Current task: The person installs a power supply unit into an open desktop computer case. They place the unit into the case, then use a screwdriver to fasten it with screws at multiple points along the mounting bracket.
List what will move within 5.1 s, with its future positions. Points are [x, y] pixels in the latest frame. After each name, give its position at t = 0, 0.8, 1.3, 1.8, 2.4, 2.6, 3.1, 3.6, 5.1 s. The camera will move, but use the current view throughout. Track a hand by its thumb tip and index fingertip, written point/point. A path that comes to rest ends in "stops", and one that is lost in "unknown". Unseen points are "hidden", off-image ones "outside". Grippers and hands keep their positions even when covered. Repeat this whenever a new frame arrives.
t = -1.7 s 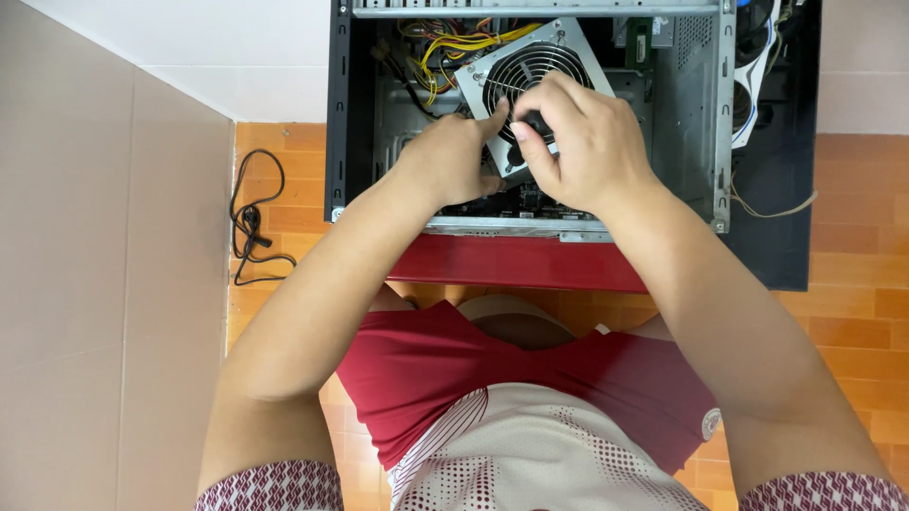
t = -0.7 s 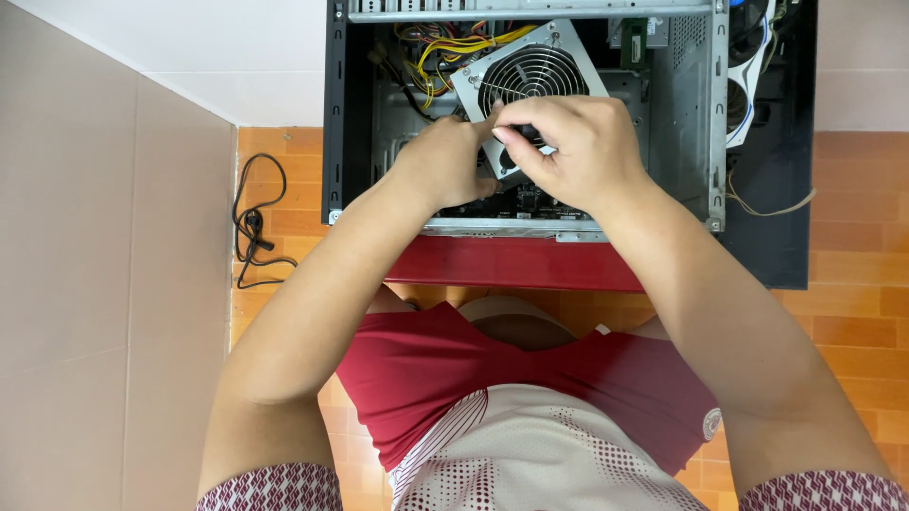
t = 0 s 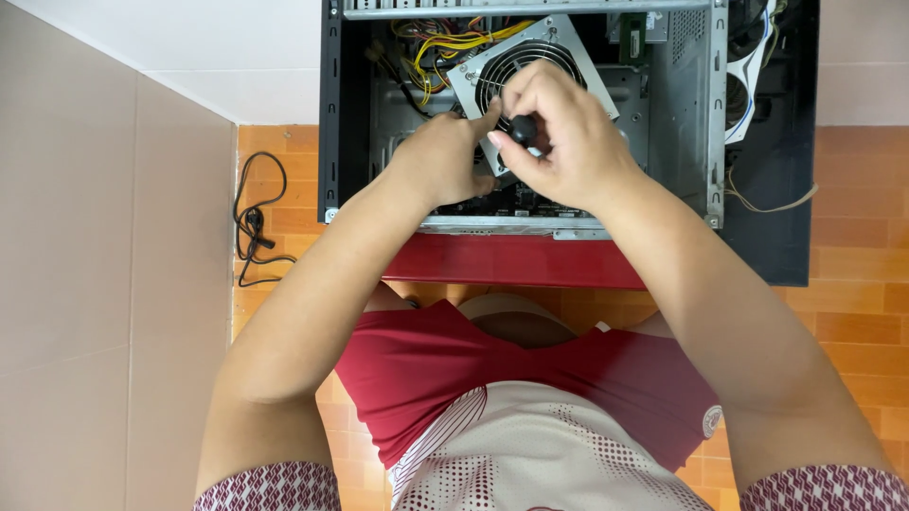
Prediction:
black-handled screwdriver: [523, 132] [516, 155] [520, 149] [518, 145] [512, 149] hidden hidden hidden [508, 145]
left hand: [494, 185]/[498, 103] [487, 188]/[480, 141] [493, 184]/[498, 107] [489, 186]/[497, 101] [489, 186]/[497, 127] [492, 186]/[495, 123] [495, 186]/[489, 143] [496, 185]/[500, 113] [496, 193]/[498, 132]
right hand: [498, 134]/[527, 118] [485, 165]/[511, 149] [504, 144]/[495, 165] [485, 146]/[502, 146] [494, 155]/[502, 141] [496, 153]/[486, 148] [494, 162]/[483, 142] [485, 168]/[480, 156] [479, 136]/[524, 152]

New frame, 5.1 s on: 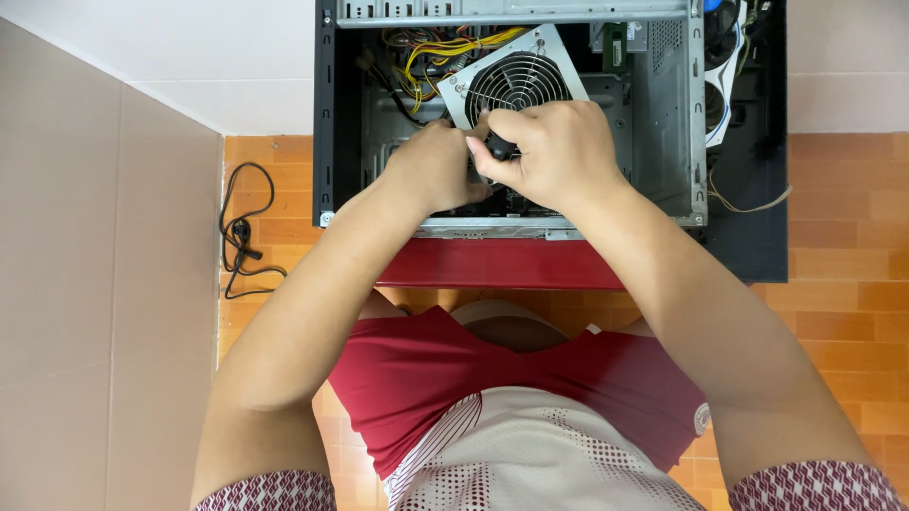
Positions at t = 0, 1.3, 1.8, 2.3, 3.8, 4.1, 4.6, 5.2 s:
black-handled screwdriver: [500, 146] [490, 162] [495, 164] [494, 163] [494, 170] [490, 167] [491, 164] [480, 164]
left hand: [488, 196]/[489, 136] [487, 188]/[490, 117] [498, 195]/[494, 147] [507, 187]/[478, 173] [490, 183]/[460, 177] [492, 176]/[445, 174] [495, 181]/[458, 175] [471, 174]/[451, 181]
right hand: [472, 137]/[516, 153] [471, 180]/[480, 156] [470, 180]/[490, 157] [471, 179]/[487, 154] [474, 173]/[521, 174] [475, 170]/[516, 168] [472, 162]/[516, 168] [465, 158]/[499, 169]

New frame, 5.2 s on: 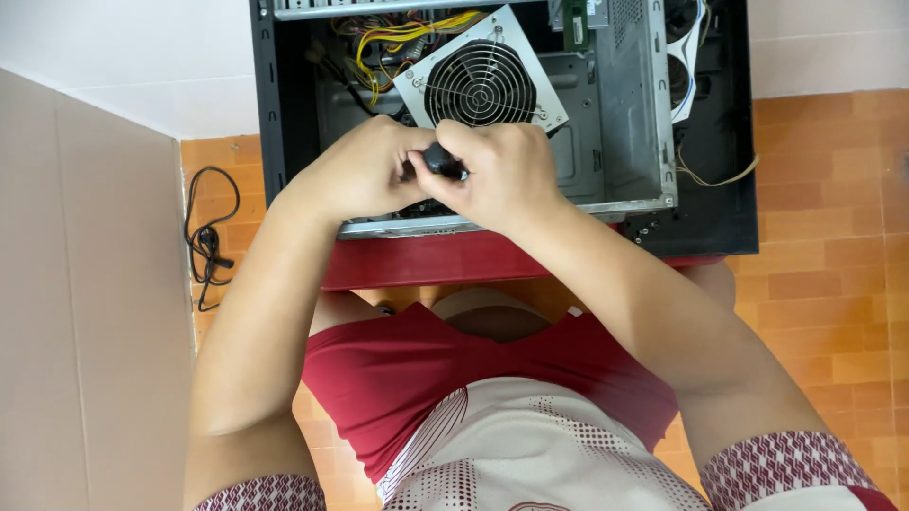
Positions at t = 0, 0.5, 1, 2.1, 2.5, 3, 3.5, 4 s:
black-handled screwdriver: [438, 160] [440, 162] [450, 160] [820, 184] [699, 218] [681, 218] [688, 213] [706, 232]
left hand: [430, 171]/[408, 181] [439, 186]/[417, 186] [455, 185]/[441, 177] [449, 164]/[455, 155] stops
right hand: [421, 155]/[458, 164] [428, 157]/[467, 168] [436, 156]/[475, 168] outside/[844, 149] [679, 218]/[681, 206] [663, 219]/[668, 210] [665, 208]/[670, 198] [698, 198]/[688, 208]

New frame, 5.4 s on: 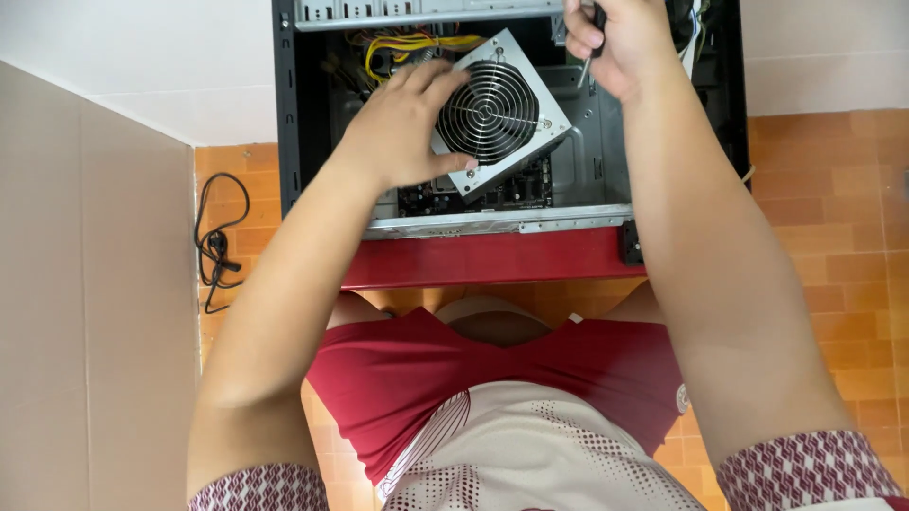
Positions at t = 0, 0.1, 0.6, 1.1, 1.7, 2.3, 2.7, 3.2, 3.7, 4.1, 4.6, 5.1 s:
black-handled screwdriver: [595, 31] [593, 30] [588, 7] outside [555, 16] [555, 18] outside [555, 0] [533, 7] [519, 3] outside [496, 7]
silver power supply unit with fan grille: [489, 112] [488, 112] [487, 119] [482, 131] stops
small silver screw: hidden hidden hidden outside [518, 11] [505, 4] [499, 46] [498, 45] [500, 52] [497, 52] hidden hidden
left hand: [469, 167]/[466, 74] [479, 170]/[470, 52] [497, 167]/[501, 34] [501, 124]/[504, 38] [515, 23]/[519, 7] [504, 14]/[498, 7] [498, 45]/[496, 41] [497, 46]/[495, 45] [498, 52]/[496, 56] [486, 54]/[489, 58] [506, 59]/[492, 43] [486, 42]/[485, 53]
right hand: outside/[579, 4] outside outside outside [517, 11]/[517, 22] outside/[533, 11] outside outside [506, 8]/outside [488, 14]/[498, 2] outside/[490, 11] outside

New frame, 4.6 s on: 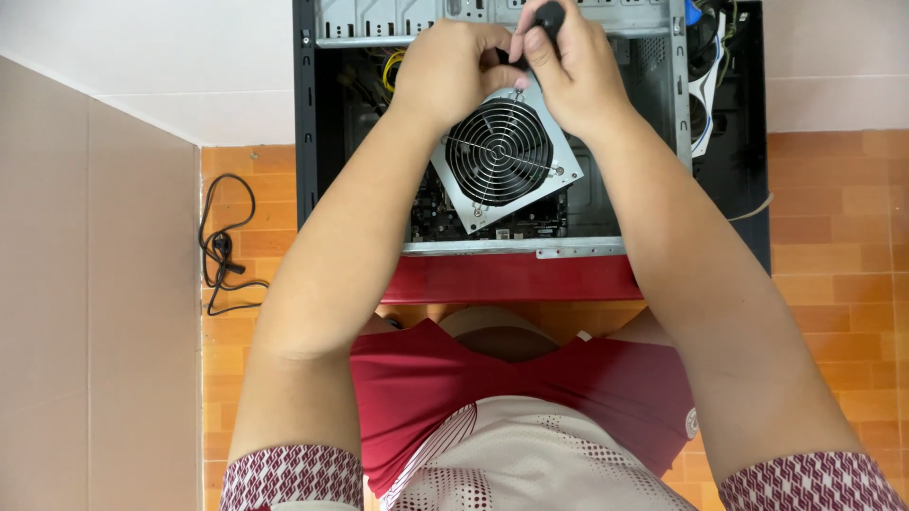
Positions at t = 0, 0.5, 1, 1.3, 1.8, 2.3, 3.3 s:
black-handled screwdriver: [543, 28] [527, 35] [516, 41] [521, 35] [517, 37] [518, 37] [536, 44]
left hand: [531, 83]/[517, 66] [511, 65]/[509, 76] [539, 69]/[502, 70] [539, 81]/[505, 53] [523, 73]/[514, 61] [536, 70]/[517, 69] [509, 110]/[493, 106]
right hand: [528, 27]/[519, 38] [535, 18]/[514, 15] [524, 26]/[505, 17] [529, 24]/[526, 16] [527, 31]/[511, 15] [521, 39]/[527, 21] [527, 30]/[522, 18]

